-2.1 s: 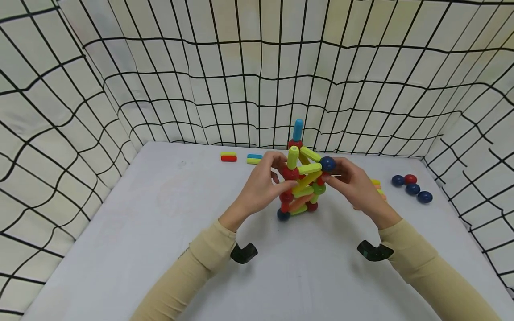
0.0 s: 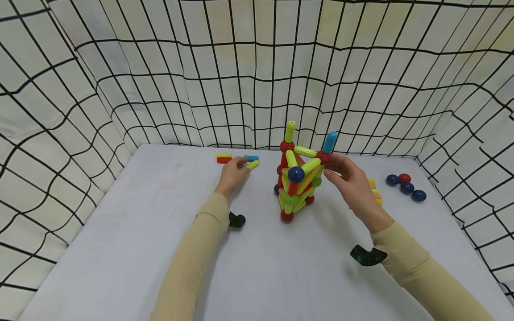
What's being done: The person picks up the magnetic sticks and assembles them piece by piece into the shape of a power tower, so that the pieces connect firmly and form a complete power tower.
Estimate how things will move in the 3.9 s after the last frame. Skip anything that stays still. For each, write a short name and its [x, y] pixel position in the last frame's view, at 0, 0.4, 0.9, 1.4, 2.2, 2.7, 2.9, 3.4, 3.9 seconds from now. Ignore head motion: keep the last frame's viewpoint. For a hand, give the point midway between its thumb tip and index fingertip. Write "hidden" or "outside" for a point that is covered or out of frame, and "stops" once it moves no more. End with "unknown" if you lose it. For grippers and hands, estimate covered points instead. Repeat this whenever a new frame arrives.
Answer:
short lime-green magnetic stick: [252, 165] [254, 167] [259, 168] [279, 150] [299, 158] [299, 159] [300, 158] [301, 161] [323, 160]
left hand: [239, 164] [242, 166] [250, 167] [269, 154] [288, 163] [288, 163] [285, 160] [273, 144] [274, 160]

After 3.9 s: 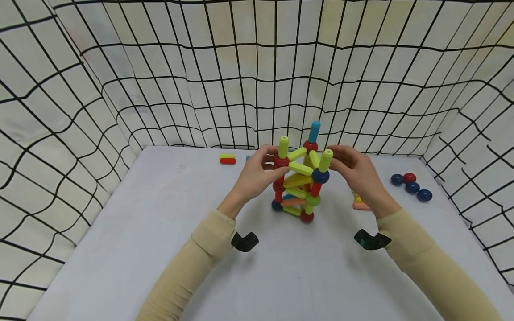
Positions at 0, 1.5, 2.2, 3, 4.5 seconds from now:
short lime-green magnetic stick: [325, 160] [329, 151] stops
dark blue magnetic ball: [424, 194] hidden [337, 123] [305, 114] [302, 112]

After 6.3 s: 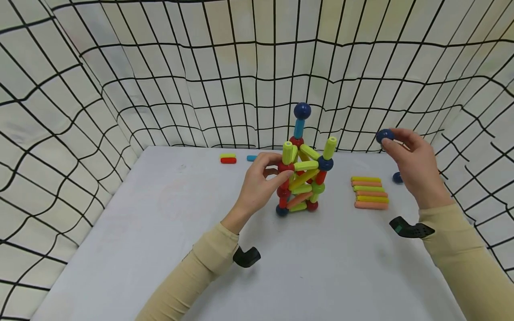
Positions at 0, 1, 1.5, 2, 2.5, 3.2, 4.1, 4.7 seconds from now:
short lime-green magnetic stick: [330, 148] [330, 148] [330, 148] [330, 148] [332, 146] [332, 147] [330, 146] [319, 144]
dark blue magnetic ball: [302, 111] [302, 111] [302, 111] [302, 111] [297, 116] [294, 120] [291, 122] [281, 132]
dark blue magnetic ball: [385, 136] [335, 130] [336, 130] [335, 130] [337, 127] [337, 128] [334, 128] [323, 126]
left hand: [278, 165] [278, 166] [279, 166] [280, 168] [290, 177] [278, 171] [283, 153] [279, 168]
right hand: [375, 138] [324, 128] [326, 128] [361, 130] [409, 150] [395, 169] [388, 175] [387, 168]

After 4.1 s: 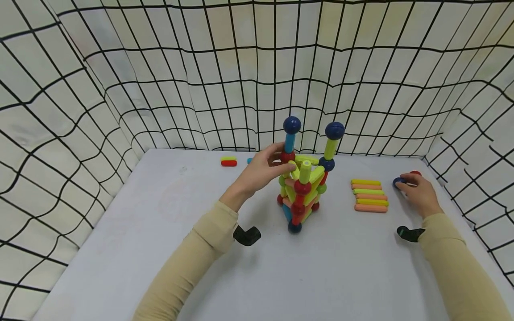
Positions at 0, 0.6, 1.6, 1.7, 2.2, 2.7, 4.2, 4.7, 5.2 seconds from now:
magnetic stick-and-ball tower: [304, 182] [297, 185] [305, 179] [305, 178] [305, 178] [304, 172] [308, 171] stops
short lime-green magnetic stick: [330, 149] [319, 147] [316, 135] [316, 135] [316, 136] [305, 129] [301, 123] stops
dark blue magnetic ball: [292, 125] [281, 135] [289, 134] [290, 134] [289, 134] [288, 133] [294, 134] [299, 134] [299, 134]
dark blue magnetic ball: [334, 131] [322, 129] [318, 118] [318, 119] [318, 118] [305, 112] stops
dark blue magnetic ball: [399, 183] [398, 176] [337, 147] [337, 147] [337, 147] [335, 135] [339, 128] stops
long orange magnetic stick: [371, 209] [371, 209] [371, 209] [371, 209] [371, 209] [371, 209] [370, 211] [366, 213] [352, 190]
left hand: [283, 155] [280, 171] [286, 166] [286, 166] [286, 166] [285, 164] [284, 165] [288, 166] [287, 166]
right hand: [388, 178] [387, 171] [327, 145] [327, 145] [333, 145] [369, 151] [365, 210] [356, 215] [341, 192]

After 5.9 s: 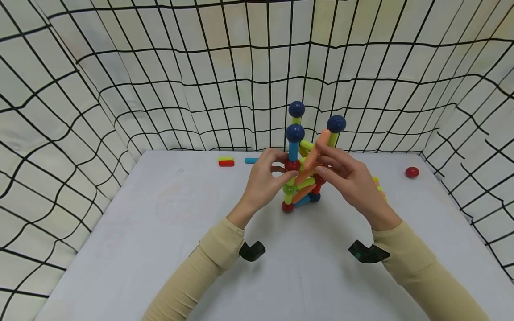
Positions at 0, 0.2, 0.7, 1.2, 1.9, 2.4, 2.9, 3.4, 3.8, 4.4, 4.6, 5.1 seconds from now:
short lime-green magnetic stick: [296, 120] [296, 120] [296, 120] [296, 120] [315, 131] [317, 133] [317, 133] [317, 133] [317, 133] [317, 133] [317, 133] [313, 131]
dark blue magnetic ball: [295, 133] [295, 133] [295, 133] [295, 133] [285, 127] stops
dark blue magnetic ball: [296, 110] [296, 110] [296, 110] [296, 110] [316, 114] stops
dark blue magnetic ball: [337, 124] [337, 124] [337, 124] [337, 124] [330, 143] stops
long orange magnetic stick: [316, 150] [314, 147] [314, 146] [313, 145] [304, 152] stops
long yellow magnetic stick: [371, 198] [371, 198] [371, 198] [371, 198] [371, 198] [368, 201] [360, 196] [338, 153] [323, 138] [322, 135] [322, 134] [317, 135]
right hand: [308, 159] [305, 157] [304, 161] [348, 164] [365, 194] [359, 205] [345, 197] [326, 152] [316, 146] [314, 148] [317, 149] [317, 168]

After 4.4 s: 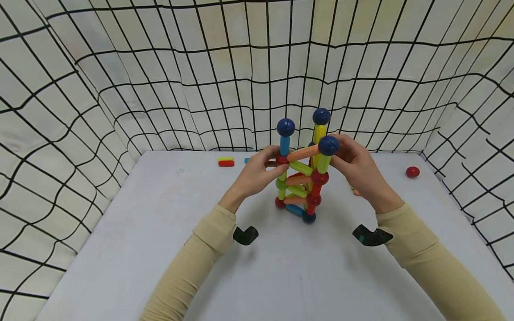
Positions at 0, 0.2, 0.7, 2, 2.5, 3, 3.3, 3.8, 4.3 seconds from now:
magnetic stick-and-ball tower: [303, 175] [303, 175] [302, 173] [307, 171] [305, 170] [307, 170] [311, 170] [318, 171] [319, 171]
short lime-green magnetic stick: [317, 133] [317, 133] [313, 131] [291, 150] [288, 149] [291, 149] [294, 151] [305, 155] [306, 156]
dark blue magnetic ball: [285, 128] [285, 128] [286, 127] [339, 138] [335, 136] [340, 137] [344, 136] [351, 131] [351, 130]
dark blue magnetic ball: [321, 117] [321, 117] [317, 114] [293, 133] [289, 131] [293, 131] [298, 133] [309, 137] [310, 138]
dark blue magnetic ball: [328, 145] [328, 145] [330, 142] [318, 112] stops
long orange magnetic stick: [304, 153] [304, 153] [305, 152] [323, 141] [320, 138] [323, 140] [325, 139] [328, 136] [326, 134]
long yellow magnetic stick: [322, 136] [323, 134] [317, 135] [308, 140] [306, 138] [309, 140] [311, 142] hidden hidden
long orange magnetic stick: [357, 193] [357, 193] [357, 193] [357, 193] [357, 193] [373, 195] [373, 202] [372, 183] [358, 174]
left hand: [278, 159] [278, 159] [277, 160] [279, 160] [281, 160] [283, 160] [288, 162] [298, 165] [296, 168]
right hand: [314, 148] [317, 149] [317, 168] [366, 164] [372, 179] [363, 193] [359, 203] [348, 183] [336, 173]

